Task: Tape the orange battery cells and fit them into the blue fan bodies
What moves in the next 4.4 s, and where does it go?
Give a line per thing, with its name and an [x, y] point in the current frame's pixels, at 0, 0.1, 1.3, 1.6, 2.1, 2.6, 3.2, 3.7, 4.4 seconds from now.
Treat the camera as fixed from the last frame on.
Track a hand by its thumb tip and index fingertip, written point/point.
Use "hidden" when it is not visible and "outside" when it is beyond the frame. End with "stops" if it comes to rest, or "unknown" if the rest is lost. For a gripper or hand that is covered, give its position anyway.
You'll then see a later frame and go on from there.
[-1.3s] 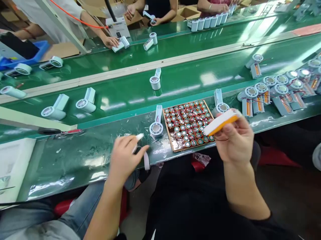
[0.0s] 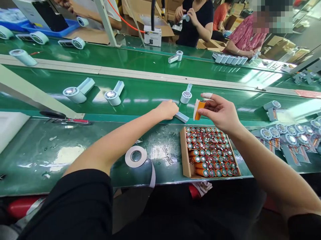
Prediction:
white tape roll: [136, 157] [136, 157] [136, 157] [136, 157] [139, 159] [139, 157] [174, 162] [175, 163] [194, 160]
light blue fan body: [178, 115] [180, 117] [179, 99] [169, 98] [205, 98] stops
light blue fan body: [187, 95] [187, 95] [195, 95] [194, 98] [194, 122] [200, 121] stops
orange battery cell: [200, 110] [195, 111] [185, 99] [176, 98] [216, 98] stops
orange battery cell: hidden hidden hidden hidden hidden hidden [205, 160] [224, 167] [224, 170]
left hand: [170, 115]/[173, 116] [173, 116]/[174, 117] [176, 94]/[174, 94] [164, 94]/[161, 85] [138, 174]/[138, 166] [142, 165]/[147, 160] [167, 169]/[176, 166] [166, 169]/[174, 168] [179, 166]/[187, 167]
right hand: [197, 114]/[199, 99] [193, 111]/[192, 102] [195, 101]/[191, 97] [196, 103]/[191, 93] [188, 128]/[189, 121] [166, 217]/[169, 219] [196, 164]/[194, 164] [215, 166]/[216, 166] [209, 169]/[209, 153]

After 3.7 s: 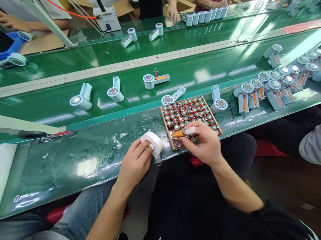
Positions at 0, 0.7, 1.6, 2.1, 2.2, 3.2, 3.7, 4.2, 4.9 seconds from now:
white tape roll: [151, 144] [164, 136] [119, 148] [119, 148] [119, 148] [119, 148] [119, 148] [129, 148] [147, 143]
light blue fan body: [172, 98] [172, 98] [175, 95] [161, 88] [160, 88] [163, 89] [192, 78] stops
orange battery cell: [179, 133] [180, 137] [256, 120] [264, 127] [255, 112] [217, 89] [200, 78] stops
left hand: [148, 152]/[154, 148] [155, 146]/[165, 144] [170, 104]/[167, 101] [154, 96]/[158, 93] [153, 95]/[156, 93] [161, 83]/[160, 83] [151, 100]/[151, 92] [132, 158]/[133, 155] [144, 151]/[151, 147]
right hand: [184, 135]/[185, 135] [181, 140]/[179, 125] [247, 123]/[262, 112] [258, 130]/[271, 121] [249, 117]/[265, 104] [169, 92]/[165, 89] [188, 90]/[181, 86] [187, 154]/[184, 132] [157, 173]/[166, 174]

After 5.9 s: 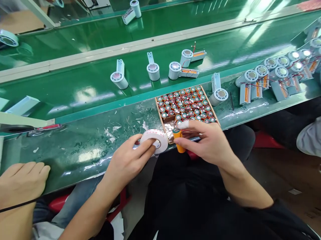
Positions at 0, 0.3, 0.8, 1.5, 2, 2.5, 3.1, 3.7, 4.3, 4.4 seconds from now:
white tape roll: [154, 141] [159, 138] [119, 135] [105, 141] [105, 141] [105, 141] [105, 141] [105, 141] [117, 136] [115, 139]
light blue fan body: [219, 93] [219, 93] [219, 93] [221, 91] [157, 85] [160, 81] [161, 80] [163, 73] [182, 67] [182, 67]
orange battery cell: [179, 141] [187, 125] [292, 97] [304, 137] [250, 103] [215, 80] [168, 76] [169, 69] [183, 63] [183, 63]
left hand: [149, 151]/[153, 148] [154, 151]/[161, 145] [127, 144]/[125, 142] [227, 91]/[219, 84] [142, 90]/[153, 86] [154, 86]/[157, 87] [161, 75]/[161, 75] [163, 70]/[161, 62] [131, 135]/[130, 135] [120, 145]/[117, 142]
right hand: [175, 143]/[178, 132] [186, 123]/[189, 113] [281, 101]/[298, 94] [289, 135]/[306, 128] [243, 106]/[256, 98] [210, 91]/[225, 71] [170, 83]/[167, 77] [169, 82]/[166, 80] [183, 138]/[182, 134] [184, 136]/[182, 135]

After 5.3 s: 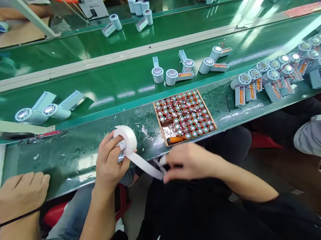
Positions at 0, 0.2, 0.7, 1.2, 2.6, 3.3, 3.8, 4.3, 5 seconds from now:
white tape roll: [131, 141] [134, 140] [144, 142] [165, 146] hidden hidden [114, 140] [114, 140] hidden
light blue fan body: [187, 63] [187, 63] [187, 63] [187, 63] [200, 44] [179, 61] [179, 61] [161, 72] [171, 72]
light blue fan body: [157, 73] [157, 73] [157, 73] [157, 73] [157, 73] [174, 59] [180, 70] [172, 87] [172, 87]
orange battery cell: [176, 140] [171, 141] [174, 140] [183, 141] [256, 126] [250, 122] [247, 125] [244, 123] [208, 63]
right hand: [165, 177]/[169, 169] [171, 142]/[169, 136] [174, 150]/[173, 143] [178, 135]/[169, 134] [245, 130]/[255, 125] [243, 127]/[249, 121] [241, 127]/[249, 121] [239, 125]/[246, 120] [203, 71]/[208, 55]

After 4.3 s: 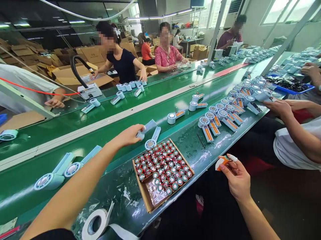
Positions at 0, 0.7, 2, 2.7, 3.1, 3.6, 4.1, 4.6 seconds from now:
white tape roll: [95, 225] hidden hidden hidden hidden [101, 227] [111, 218] [124, 212]
light blue fan body: [144, 131] [153, 128] [166, 124] [165, 119] [167, 119] [155, 137] stops
orange battery cell: [223, 162] [171, 125] [172, 120] [172, 120] [169, 125] [163, 137] stops
left hand: [141, 140]/[146, 132] [148, 133]/[151, 132] [164, 126]/[165, 125] [168, 116]/[168, 115] [167, 120]/[167, 114] outside/[102, 236] [122, 225]/[123, 220] [127, 225]/[131, 227]
right hand: [221, 165]/[225, 156] [171, 129]/[171, 119] [171, 121]/[171, 119] [171, 123]/[170, 120] [173, 123]/[174, 122] [175, 152]/[170, 147] outside [158, 183]/[159, 184]

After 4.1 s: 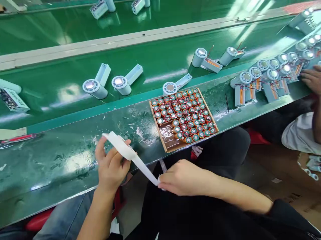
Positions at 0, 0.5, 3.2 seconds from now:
white tape roll: [120, 146] [139, 143] hidden
light blue fan body: [174, 87] [174, 87] [192, 73]
orange battery cell: hidden [172, 127] [249, 69]
left hand: [129, 153]/[130, 149] [135, 153]/[140, 156] [187, 75]/[187, 80]
right hand: [159, 192]/[166, 187] [171, 128]/[173, 128] [246, 70]/[268, 52]

